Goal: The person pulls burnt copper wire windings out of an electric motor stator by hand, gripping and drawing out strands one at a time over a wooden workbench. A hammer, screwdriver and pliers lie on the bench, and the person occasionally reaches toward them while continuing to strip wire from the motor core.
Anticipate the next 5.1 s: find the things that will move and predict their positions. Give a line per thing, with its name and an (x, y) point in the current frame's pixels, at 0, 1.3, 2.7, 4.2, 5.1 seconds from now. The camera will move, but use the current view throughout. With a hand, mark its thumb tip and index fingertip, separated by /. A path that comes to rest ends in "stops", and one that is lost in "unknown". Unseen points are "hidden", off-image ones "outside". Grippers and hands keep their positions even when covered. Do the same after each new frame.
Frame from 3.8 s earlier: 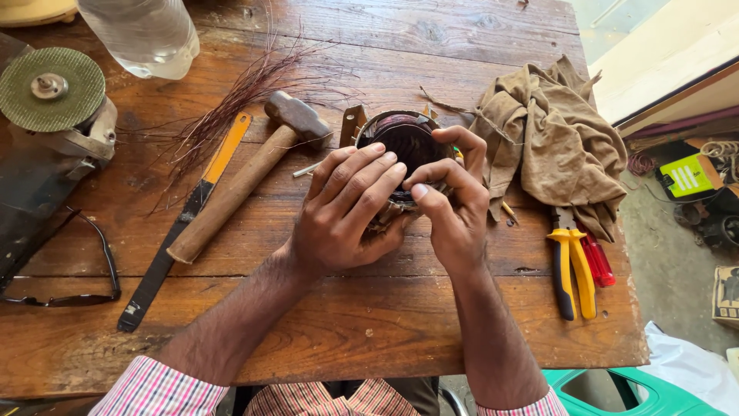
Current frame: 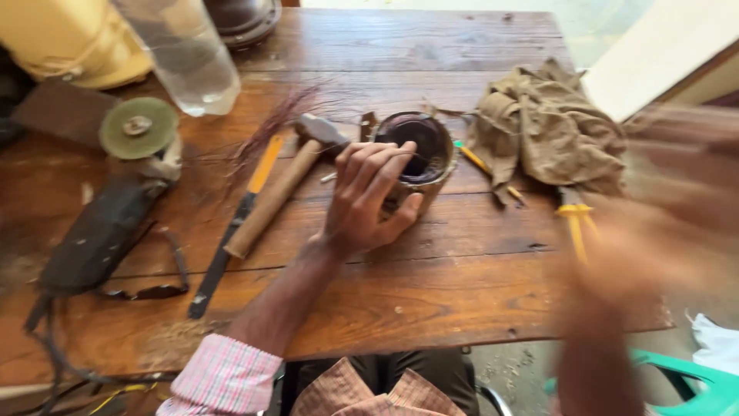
burnt copper wire strand: hidden (428, 127) hidden (429, 148) hidden
left hand: (415, 193)/(407, 147) (400, 158)/(392, 138) (270, 103)/(277, 89) (413, 173)/(416, 148) (366, 137)/(367, 126)

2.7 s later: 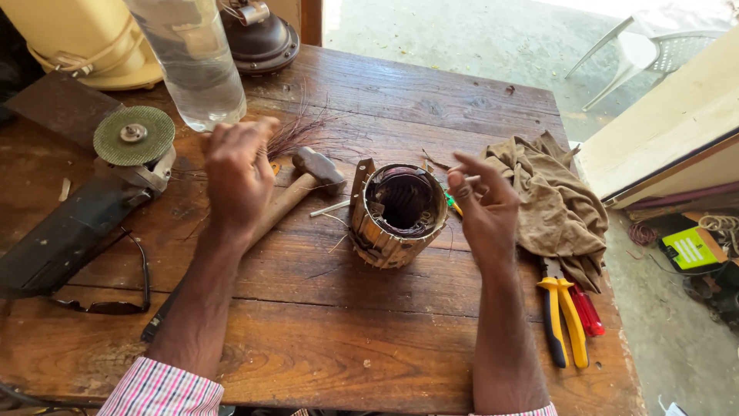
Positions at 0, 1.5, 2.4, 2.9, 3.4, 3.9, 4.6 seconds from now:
left hand: (260, 134)/(270, 122) (391, 230)/(397, 206) (349, 186)/(351, 175) (231, 154)/(230, 156) (362, 194)/(361, 186) (383, 225)/(390, 217) (394, 214)/(393, 214)
right hand: (456, 177)/(455, 163) (425, 188)/(425, 179) (565, 165)/(552, 166) (578, 166)/(558, 166) (481, 187)/(476, 174) (421, 229)/(418, 220) (416, 216)/(416, 207)

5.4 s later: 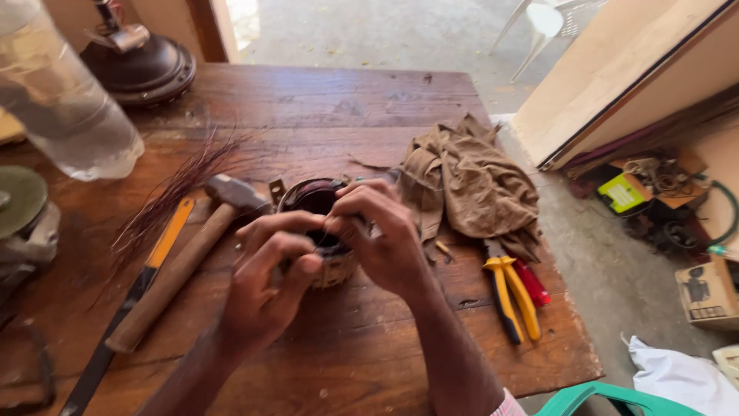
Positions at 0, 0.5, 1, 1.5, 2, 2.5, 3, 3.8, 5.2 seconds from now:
electric motor stator: (320, 225) (320, 225) (320, 225) (320, 225) (320, 225) (320, 225) (320, 225) (320, 225) (346, 243)
burnt copper wire strand: (324, 221) (341, 215) (304, 175) (378, 252) (354, 227) (389, 225) (387, 231) hidden hidden
left hand: (315, 253)/(313, 249) (310, 242)/(310, 230) (271, 169)/(264, 162) (353, 329)/(359, 308) (342, 241)/(340, 223) (353, 292)/(354, 269) (332, 320)/(332, 294) (86, 240)/(91, 228) (342, 247)/(336, 247)
right hand: (328, 221)/(335, 213) (370, 197)/(378, 187) (349, 213)/(351, 193) (394, 178)/(397, 173) (362, 210)/(356, 202) (412, 172)/(412, 177) (430, 166)/(426, 171) (439, 159)/(431, 168) (363, 214)/(360, 202)

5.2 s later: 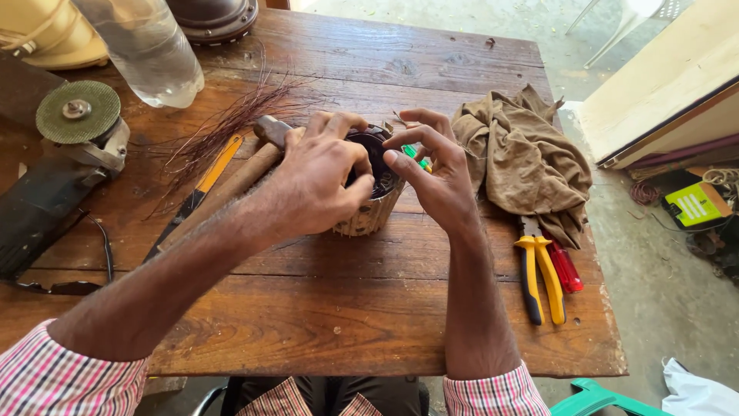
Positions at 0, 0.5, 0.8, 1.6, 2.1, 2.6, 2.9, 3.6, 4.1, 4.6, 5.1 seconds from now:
electric motor stator: (369, 183) (364, 180) (358, 179) (344, 169) stops
burnt copper wire strand: hidden (366, 165) (363, 166) (362, 138) (364, 143) (381, 134) (404, 168) (401, 153) (398, 143) (418, 152) hidden
left hand: (365, 186)/(360, 187) (353, 182)/(355, 179) (347, 180)/(352, 165) (348, 139)/(347, 143) (348, 134)/(350, 139) (368, 132)/(371, 133) (391, 151)/(394, 159) (391, 133)/(394, 132) (385, 160)/(383, 167) (362, 179)/(351, 190) (347, 139)/(342, 144)
right hand: (389, 156)/(389, 145) (379, 175)/(378, 166) (379, 173)/(380, 166) (368, 146)/(366, 142) (384, 137)/(374, 143) (390, 135)/(400, 136) (368, 150)/(381, 151) (447, 120)/(472, 109) (410, 137)/(414, 136) (479, 116)/(481, 125) (501, 115)/(483, 120)

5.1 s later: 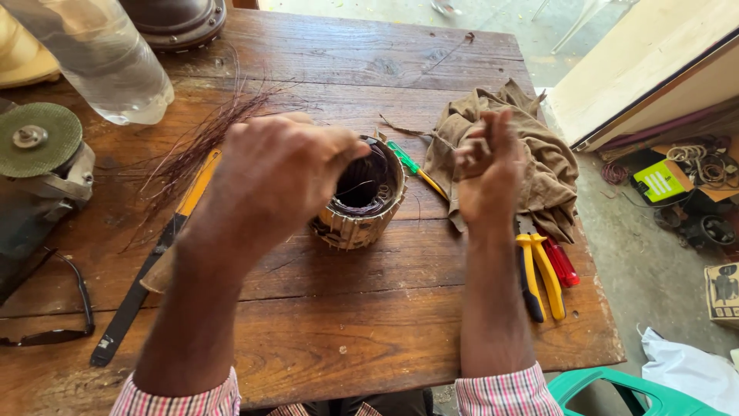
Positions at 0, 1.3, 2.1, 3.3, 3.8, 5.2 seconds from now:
left hand: (355, 160)/(348, 163) (359, 157)/(361, 118) (354, 143)/(346, 134) (282, 96)/(277, 103) (270, 101)/(263, 106) (374, 131)/(368, 72)
right hand: (506, 121)/(486, 125) (462, 127)/(462, 135) (468, 126)/(465, 136) (503, 121)/(502, 125) (515, 120)/(502, 125) (459, 136)/(458, 141)

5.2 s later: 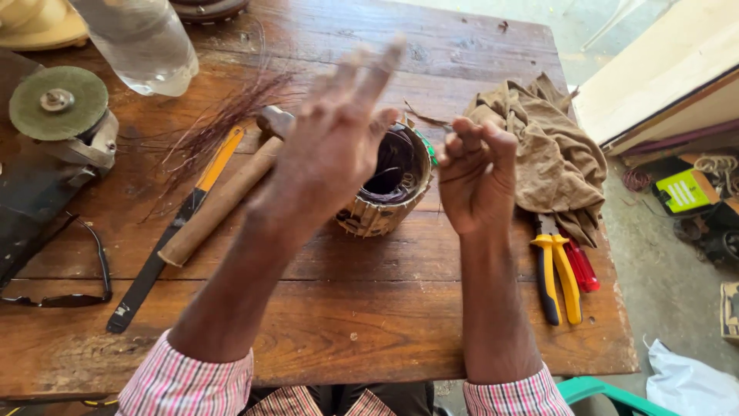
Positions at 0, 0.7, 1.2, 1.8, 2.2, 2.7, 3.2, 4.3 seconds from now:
left hand: (406, 116)/(405, 53) (306, 97)/(325, 101) (224, 124)/(221, 123) (375, 199)/(373, 180) (372, 201)/(372, 193) (375, 198)/(375, 196) (390, 178)/(381, 177) (379, 182)/(374, 174)
right hand: (492, 127)/(490, 132) (510, 117)/(515, 112) (500, 117)/(495, 116) (468, 125)/(469, 121) (461, 127)/(459, 124) (418, 165)/(410, 154) (404, 183)/(399, 169) (394, 178)/(400, 174)

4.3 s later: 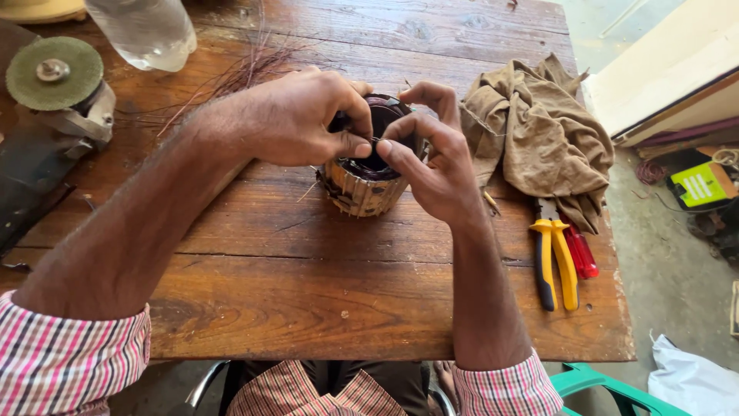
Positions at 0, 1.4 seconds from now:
left hand: (364, 153)/(361, 146) (393, 201)/(349, 176)
right hand: (380, 151)/(388, 147) (388, 186)/(388, 142)

